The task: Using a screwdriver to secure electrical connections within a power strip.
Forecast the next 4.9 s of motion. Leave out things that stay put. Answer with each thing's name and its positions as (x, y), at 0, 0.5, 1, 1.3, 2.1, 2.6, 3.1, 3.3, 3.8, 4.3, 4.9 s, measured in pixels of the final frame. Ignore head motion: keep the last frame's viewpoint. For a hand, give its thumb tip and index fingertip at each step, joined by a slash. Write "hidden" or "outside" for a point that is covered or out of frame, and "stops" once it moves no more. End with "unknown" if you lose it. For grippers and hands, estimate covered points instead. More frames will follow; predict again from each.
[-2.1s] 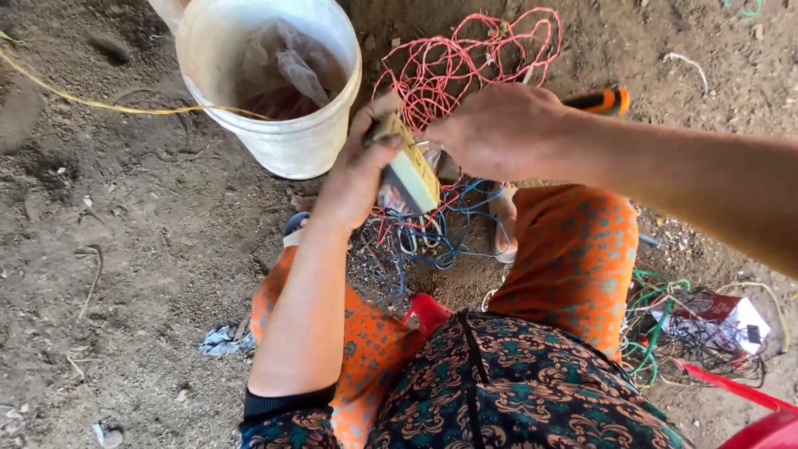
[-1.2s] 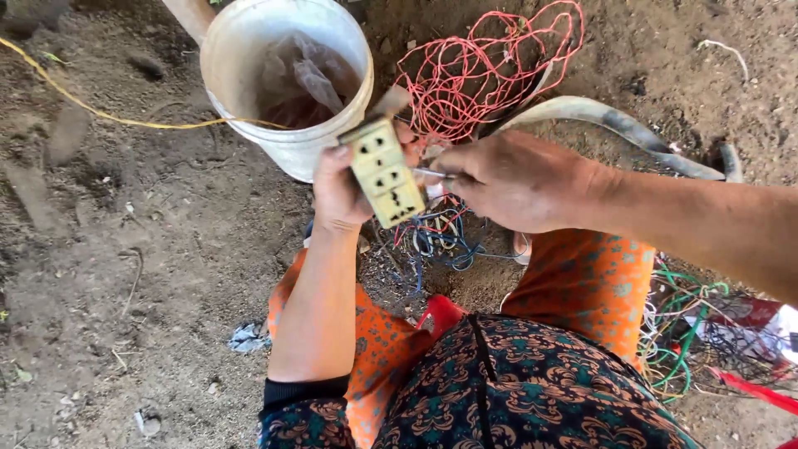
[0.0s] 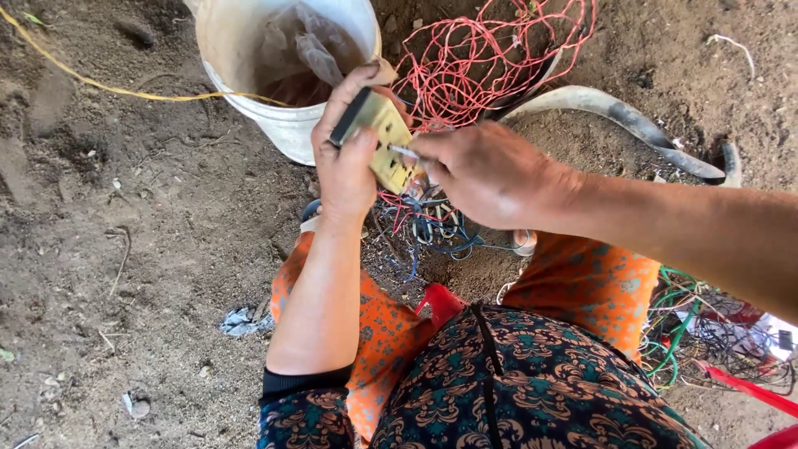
cream power strip: (378, 140) (407, 149) (422, 163) (430, 169) (415, 200) (358, 119) (336, 119) (334, 117) (336, 117) (354, 110) (366, 107)
orange and black screwdriver: (471, 175) (488, 149) (528, 124) (535, 152) (528, 166) (465, 152) (504, 114) (501, 124) (453, 147) (488, 160) (481, 141)
left hand: (372, 126)/(377, 75) (386, 99)/(384, 79) (399, 99)/(426, 118) (424, 117)/(442, 109) (409, 118)/(444, 112) (280, 115)/(365, 84) (250, 119)/(345, 88) (244, 113)/(339, 83) (256, 112)/(346, 76) (352, 141)/(335, 78) (332, 118)/(359, 74)
right hand: (430, 172)/(417, 178) (462, 154)/(443, 160) (458, 153)/(454, 145) (474, 163)/(460, 152) (433, 226)/(425, 146) (411, 156)/(418, 115) (437, 154)/(399, 122) (430, 153)/(376, 104) (436, 161)/(407, 126) (428, 141)/(414, 152) (461, 136)/(442, 152)

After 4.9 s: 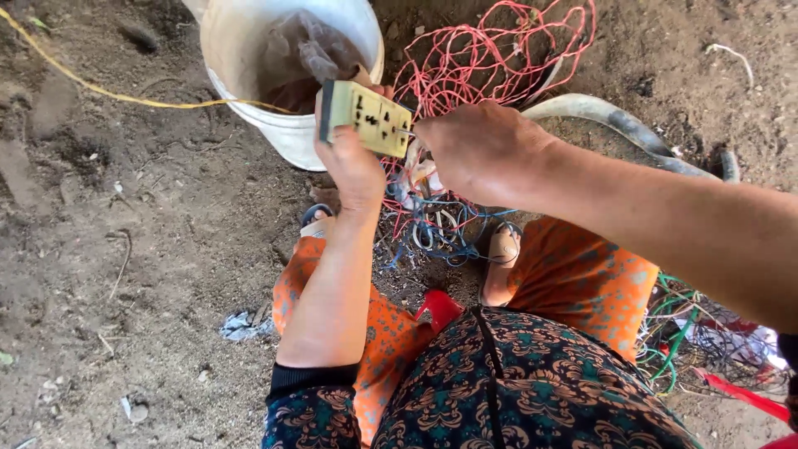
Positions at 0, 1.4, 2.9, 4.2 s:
cream power strip: (367, 120) (415, 147) (389, 159) (304, 123)
orange and black screwdriver: (480, 153) (525, 144) (523, 205) (379, 186)
left hand: (334, 131)/(360, 86) (380, 94)/(416, 126) (326, 122)/(420, 143) (224, 127)/(302, 104)
right hand: (460, 149)/(442, 163) (469, 173)/(450, 153) (493, 208)/(463, 179) (364, 190)/(311, 139)

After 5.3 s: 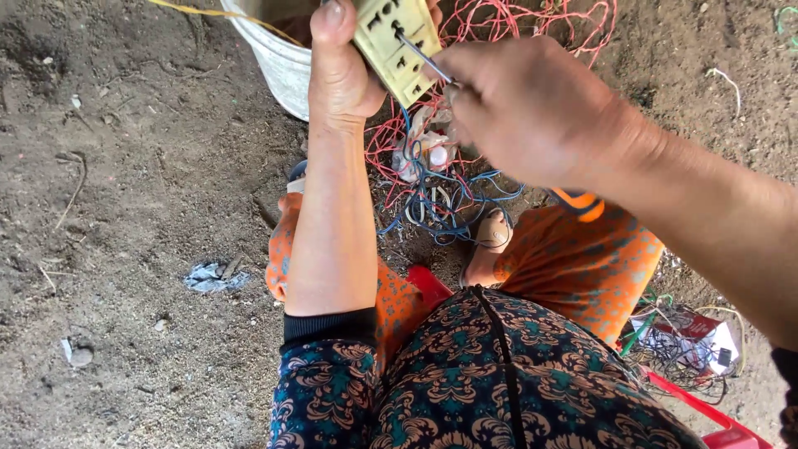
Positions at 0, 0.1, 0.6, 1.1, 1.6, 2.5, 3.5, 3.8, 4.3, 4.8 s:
cream power strip: (397, 40) (398, 45) (363, 55) (337, 55) (335, 47) (430, 55) (489, 84) (485, 83) stops
orange and black screwdriver: (489, 117) (488, 98) (528, 92) (492, 181) (506, 289) (508, 166) (603, 153) (671, 179) (600, 140) (623, 108)
left hand: (348, 13)/outside (351, 2)/outside outside (251, 35)/(309, 7) (270, 48)/(314, 31) outside/(440, 3) (477, 29)/(514, 24) (470, 17)/(509, 33) (455, 11)/(509, 23) (467, 9)/(498, 13)
right hand: (458, 91)/(430, 98) (473, 89)/(447, 60) (511, 96)/(465, 42) (475, 154)/(439, 105) (497, 318)/(475, 289) (515, 184)/(470, 158) (665, 210)/(590, 156) (640, 202)/(690, 193) (584, 155)/(634, 135) (586, 132)/(608, 120)

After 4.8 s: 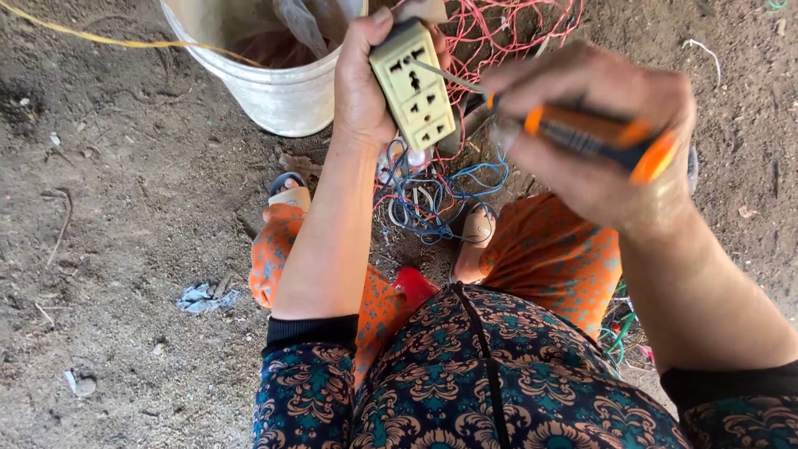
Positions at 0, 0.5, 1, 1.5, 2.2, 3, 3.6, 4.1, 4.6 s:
cream power strip: (413, 87) (416, 84) (409, 93) (396, 82) (402, 89) (393, 89) (388, 88) (372, 87) (361, 92)
orange and black screwdriver: (517, 110) (535, 89) (520, 134) (512, 51) (509, 52) (499, 67) (498, 69) (541, 85) (483, 99)
left hand: (385, 19)/(420, 18) (382, 24)/(420, 3) (380, 20)/(429, 18) (354, 20)/(385, 9) (357, 23)/(388, 22) (348, 26)/(387, 19) (344, 24)/(384, 23) (312, 19)/(368, 15) (302, 21)/(356, 30)
right hand: (488, 135)/(505, 123) (509, 125)/(513, 103) (488, 179)/(531, 145) (581, 62)/(561, 52) (556, 78)/(526, 56) (545, 53)/(533, 68) (546, 67)/(496, 61) (590, 97)/(542, 55) (518, 119)/(503, 73)

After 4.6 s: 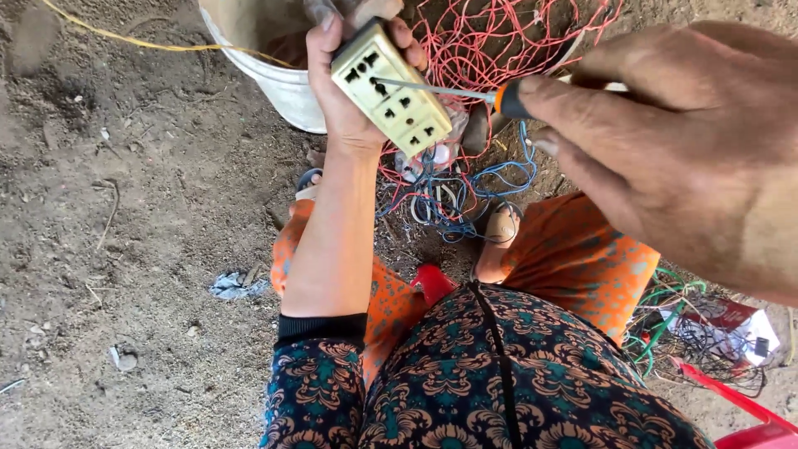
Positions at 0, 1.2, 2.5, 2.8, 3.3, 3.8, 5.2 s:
cream power strip: (390, 91) (402, 82) (421, 97) (427, 117) (422, 108) (425, 115) (409, 116)
orange and black screwdriver: (514, 100) (525, 77) (538, 87) (534, 68) (536, 72) (538, 81) (529, 123)
left hand: (335, 21)/(388, 30) (353, 37)/(384, 20) (375, 39)/(411, 24) (403, 38)/(440, 45) (388, 35)/(428, 41) (397, 34)/(438, 51) (369, 29)/(420, 50)
right hand: (550, 120)/(535, 73) (544, 94)/(535, 79) (524, 118)/(540, 61) (555, 68)/(535, 53) (548, 82)/(511, 47) (564, 87)/(533, 40) (560, 125)/(539, 114)

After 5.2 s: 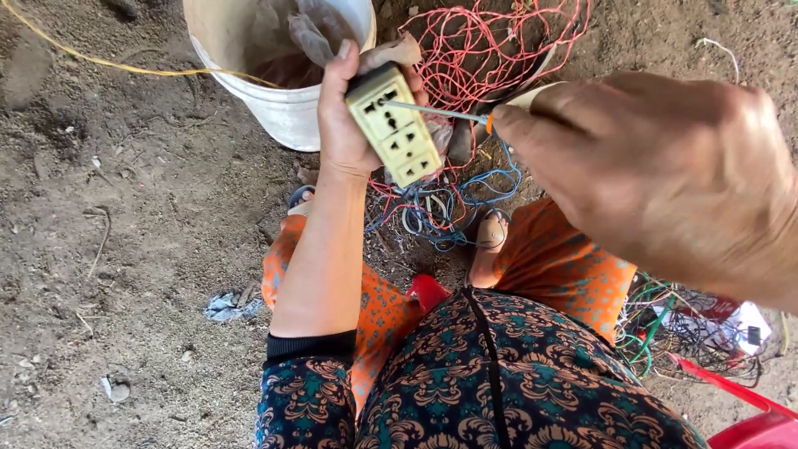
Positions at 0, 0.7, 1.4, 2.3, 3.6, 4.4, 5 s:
cream power strip: (394, 127) (421, 149) (456, 134) (487, 131) (491, 113) (434, 58) (412, 74)
orange and black screwdriver: (503, 123) (515, 112) (537, 132) (566, 135) (516, 100) (614, 81) (558, 135)
left hand: (352, 49)/(401, 66) (402, 76)/(419, 105) (439, 87)/(456, 87) (476, 75)/(474, 82) (470, 45)/(484, 63) (405, 18)/(433, 5) (347, 29)/(430, 21)
right hand: (530, 124)/(510, 115) (535, 106)/(518, 110) (550, 129)/(533, 122) (563, 129)/(571, 139) (490, 138)/(511, 87) (614, 122)/(610, 50) (590, 154)/(573, 128)

